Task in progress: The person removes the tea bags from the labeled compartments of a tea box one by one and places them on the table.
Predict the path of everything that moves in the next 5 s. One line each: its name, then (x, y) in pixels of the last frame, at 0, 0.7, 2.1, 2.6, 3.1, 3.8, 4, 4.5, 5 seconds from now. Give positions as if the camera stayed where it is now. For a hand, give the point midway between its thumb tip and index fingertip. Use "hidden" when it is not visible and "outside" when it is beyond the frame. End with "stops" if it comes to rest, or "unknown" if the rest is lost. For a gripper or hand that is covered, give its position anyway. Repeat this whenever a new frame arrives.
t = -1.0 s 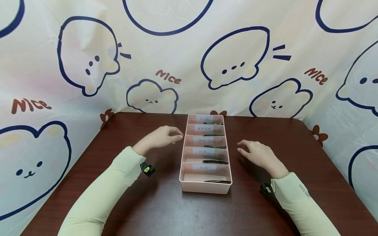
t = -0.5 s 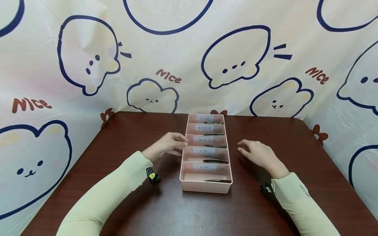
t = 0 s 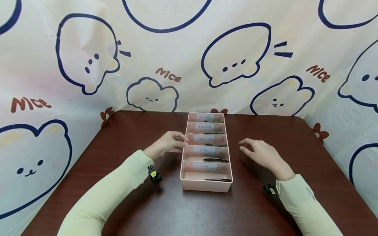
white and black tea bag packet: (219, 180) (219, 180) (216, 180) (228, 154) (244, 107) (235, 129) (235, 131) stops
right hand: (236, 146) (232, 162) (225, 183) (236, 145) (250, 99) (237, 122) (235, 124) stops

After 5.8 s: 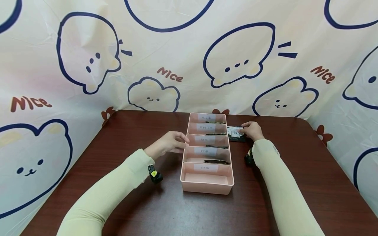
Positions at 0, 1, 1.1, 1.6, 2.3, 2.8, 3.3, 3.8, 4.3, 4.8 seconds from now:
red and black tea bag packet: hidden hidden hidden hidden (216, 162) (216, 162) (217, 162) (217, 162) (219, 156) (243, 117)
right hand: (236, 129) (240, 108) (238, 112) (226, 150) (222, 165) (223, 165) (223, 165) (225, 165) (226, 155) (252, 109)

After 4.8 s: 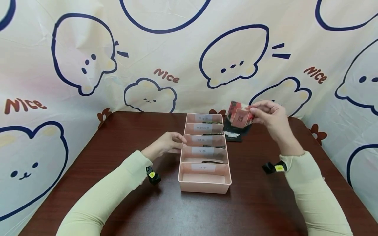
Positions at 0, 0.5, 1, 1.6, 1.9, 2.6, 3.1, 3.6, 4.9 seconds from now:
red and black tea bag packet: (239, 117) (255, 108) (256, 123) (254, 133) stops
right hand: (248, 108) (260, 99) (258, 115) (255, 124) (255, 125) (253, 129) (253, 130) (253, 130) (250, 110)

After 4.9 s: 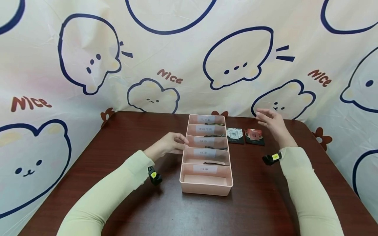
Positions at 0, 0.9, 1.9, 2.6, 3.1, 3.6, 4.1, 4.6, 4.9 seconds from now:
red and black tea bag packet: hidden hidden (215, 164) (216, 162) (218, 158) (242, 139) (274, 116) (284, 121) (281, 130)
right hand: (253, 112) (228, 151) (221, 166) (221, 166) (226, 158) (245, 130) (277, 103) (284, 112) (281, 121)

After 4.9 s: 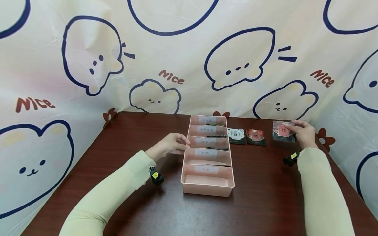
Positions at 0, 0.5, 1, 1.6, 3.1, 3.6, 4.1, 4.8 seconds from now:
red and black tea bag packet: (283, 131) (281, 140) (279, 140) (275, 139) stops
right hand: (283, 122) (283, 131) (279, 134) (276, 135) (276, 133) (277, 109) (256, 114) (228, 150)

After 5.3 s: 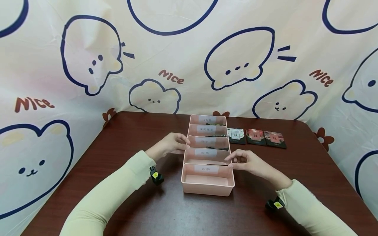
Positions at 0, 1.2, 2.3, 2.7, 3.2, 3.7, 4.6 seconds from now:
red and black tea bag packet: (218, 165) (219, 165) (241, 138) (252, 134) (250, 141) (244, 148) (240, 155)
right hand: (224, 162) (223, 168) (248, 127) (258, 126) (252, 132) (245, 139) (238, 146)

